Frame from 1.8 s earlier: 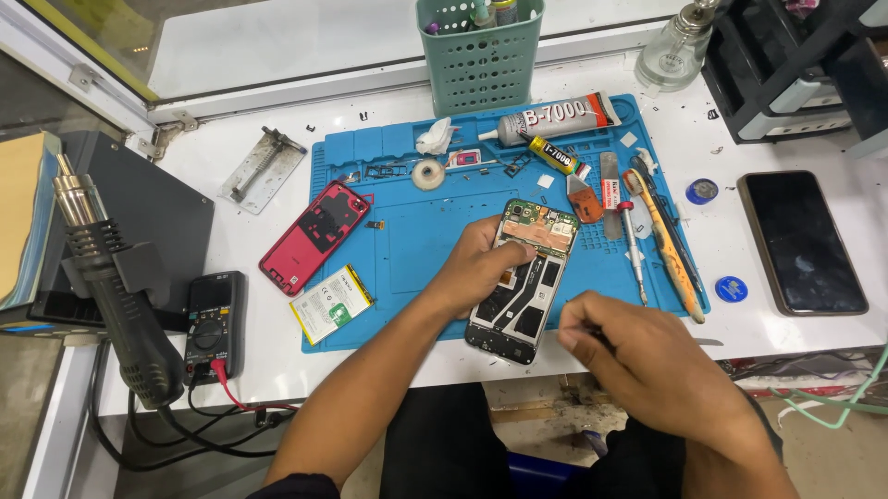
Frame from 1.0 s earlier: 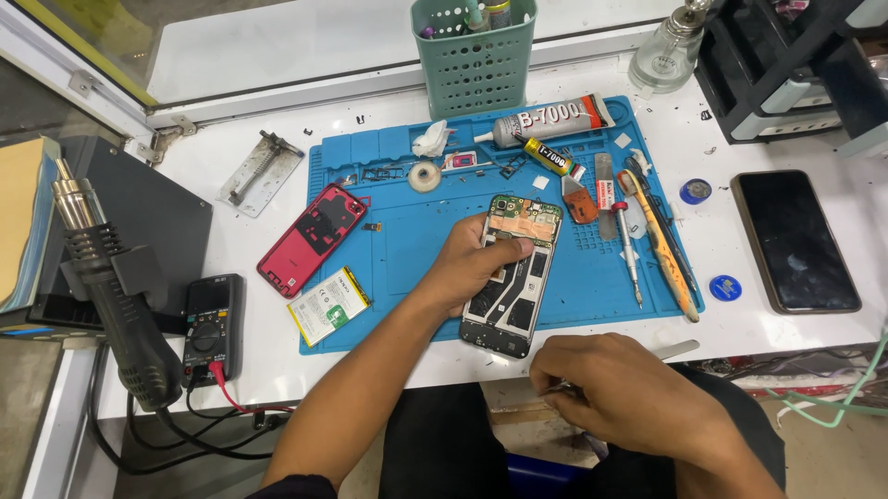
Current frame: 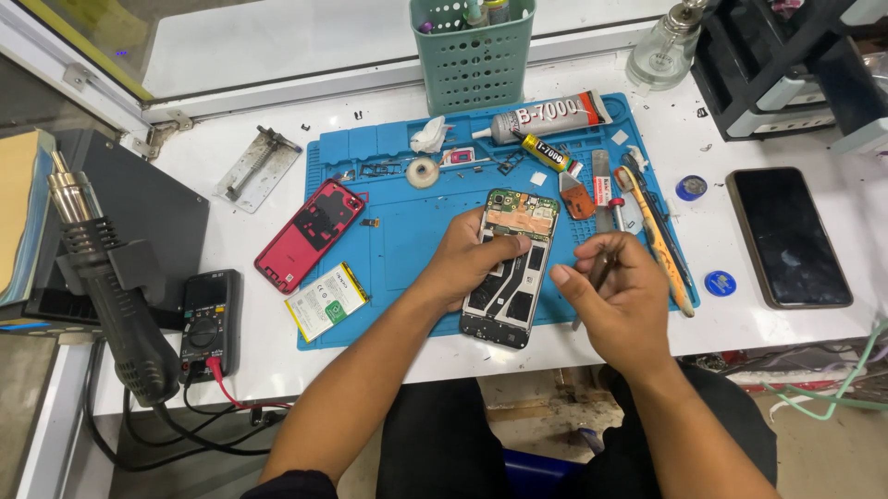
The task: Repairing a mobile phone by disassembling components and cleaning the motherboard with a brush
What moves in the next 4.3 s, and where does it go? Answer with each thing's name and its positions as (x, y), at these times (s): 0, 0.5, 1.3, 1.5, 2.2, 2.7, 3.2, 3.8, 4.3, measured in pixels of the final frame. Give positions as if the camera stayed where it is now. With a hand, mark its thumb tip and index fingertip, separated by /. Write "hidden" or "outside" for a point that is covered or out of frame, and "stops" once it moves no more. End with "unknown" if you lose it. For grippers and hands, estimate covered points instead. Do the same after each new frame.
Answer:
opened phone with exposed motherboard: (509, 269) (506, 268) (507, 270) (507, 270) (506, 269) (506, 269) (507, 269) (521, 290) (523, 288)
left hand: (531, 239)/(525, 234) (525, 239)/(520, 232) (527, 243)/(523, 235) (528, 245)/(525, 229) (526, 244)/(524, 228) (526, 244)/(522, 228) (527, 244)/(523, 227) (545, 267)/(553, 248) (531, 240)/(540, 248)
right hand: (558, 268)/(580, 257) (594, 250)/(574, 243) (604, 272)/(586, 271) (593, 295)/(584, 305) (540, 380)/(533, 382) (548, 395)/(552, 400) (541, 339)/(543, 348) (564, 268)/(576, 228) (565, 270)/(584, 233)

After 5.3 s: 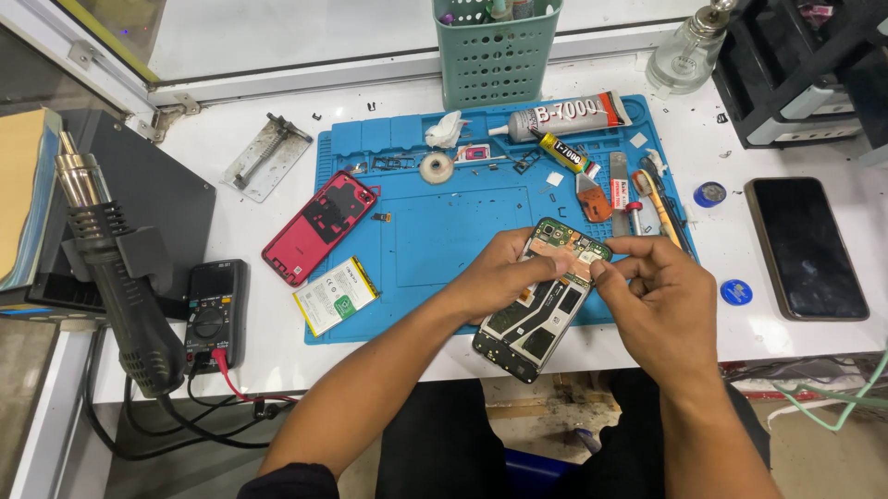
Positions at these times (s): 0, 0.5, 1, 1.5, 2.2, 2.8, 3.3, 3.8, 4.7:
opened phone with exposed motherboard: (544, 298) (549, 291) (527, 259) (523, 257) stops
metal tweezers: hidden hidden (644, 285) (638, 232) (629, 281) stops
left hand: (563, 259)/(574, 258) (567, 257)/(573, 249) (537, 225)/(541, 224) (536, 221)/(538, 219) (526, 218)/(528, 217) (535, 219)/(536, 215) (532, 213)/(527, 211) stops
right hand: (605, 267)/(611, 247) (601, 255)/(613, 230) (642, 248)/(654, 196) (630, 228)/(646, 195) (687, 494)/(693, 484) unknown

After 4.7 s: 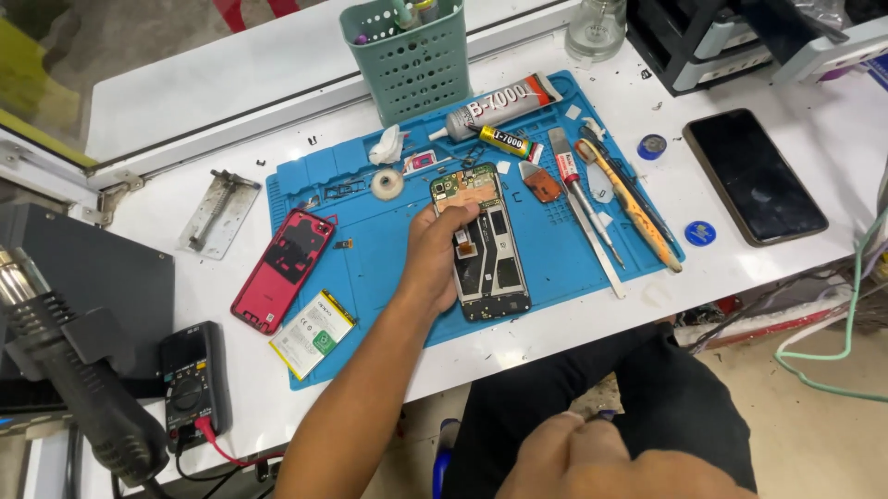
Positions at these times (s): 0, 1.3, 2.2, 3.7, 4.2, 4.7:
orange toothbrush: (631, 207) (624, 199) (652, 160) (658, 2) (658, 5) outside
left hand: (478, 203)/(476, 202) (478, 212)/(467, 199) (485, 208)/(475, 195) (494, 213)/(490, 202) stops
right hand: (581, 452)/(586, 447) (640, 212)/(643, 202) (656, 199)/(658, 203) (677, 19)/(661, 40) (676, 24)/(669, 44) (688, 2)/outside

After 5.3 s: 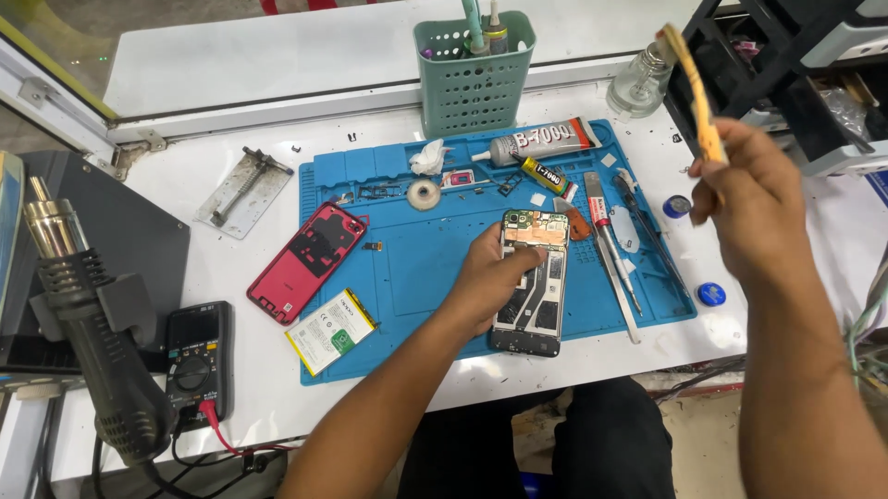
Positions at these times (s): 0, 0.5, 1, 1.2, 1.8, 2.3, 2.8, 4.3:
opened phone with exposed motherboard: (530, 283) (519, 267) (519, 267) (523, 269) (521, 273) (519, 271) (524, 280) (531, 281)
orange toothbrush: (703, 118) (628, 216) (616, 261) (608, 264) (604, 262) (626, 261) (582, 263) (595, 270)
left hand: (543, 249)/(538, 234) (534, 242)/(524, 216) (535, 246)/(526, 218) (540, 248)/(530, 222) (541, 252)/(531, 221) (538, 251)/(527, 219) (536, 258)/(531, 218) (548, 261)/(544, 225)
right hand: (709, 167)/(698, 134) (659, 249)/(648, 237) (653, 282)/(639, 266) (649, 280)/(636, 263) (641, 278)/(626, 257) (665, 278)/(651, 263) (612, 274)/(603, 259) (630, 285)/(618, 268)

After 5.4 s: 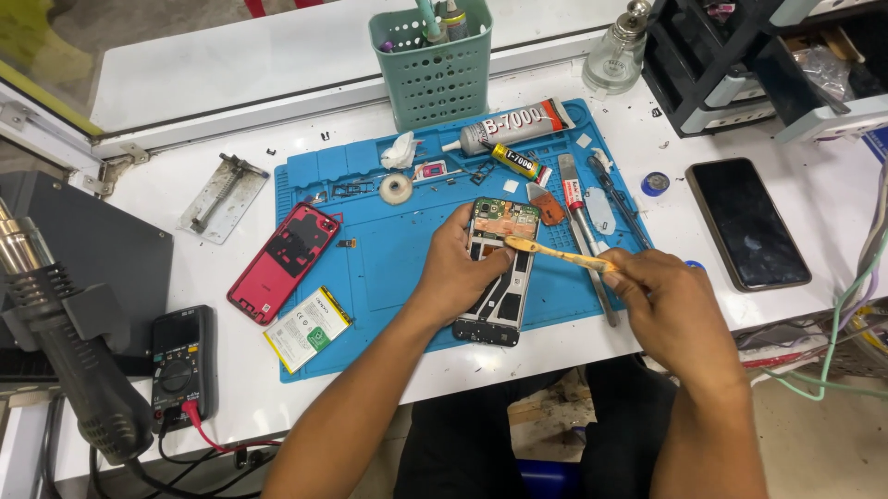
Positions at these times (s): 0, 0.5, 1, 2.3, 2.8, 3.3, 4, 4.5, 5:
orange toothbrush: (579, 259) (608, 248) (574, 262) (573, 261) (591, 260) (576, 263) (592, 260) (571, 260) (550, 256)
right hand: (610, 277)/(597, 255) (644, 269)/(631, 252) (606, 277)/(595, 257) (604, 276)/(587, 262) (624, 278)/(615, 261) (612, 279)/(598, 263) (629, 278)/(619, 260) (602, 278)/(592, 258) (581, 275)/(578, 255)

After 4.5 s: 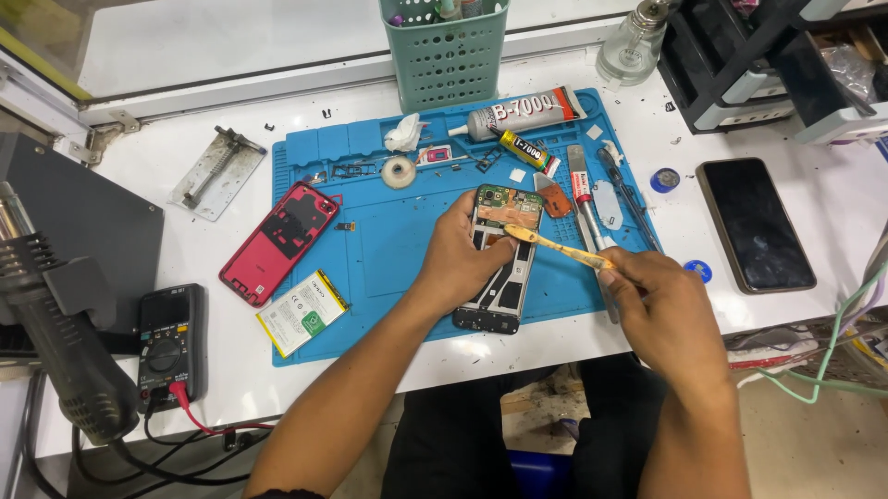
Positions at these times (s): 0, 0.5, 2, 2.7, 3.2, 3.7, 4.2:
orange toothbrush: (577, 255) (556, 250) (599, 249) (567, 254) (595, 255) (605, 243) (622, 214)
right hand: (608, 274)/(598, 254) (586, 271)/(584, 250) (633, 271)/(624, 254) (602, 276)/(594, 253) (629, 278)/(618, 259) (636, 267)/(627, 249) (577, 262)/(583, 247)

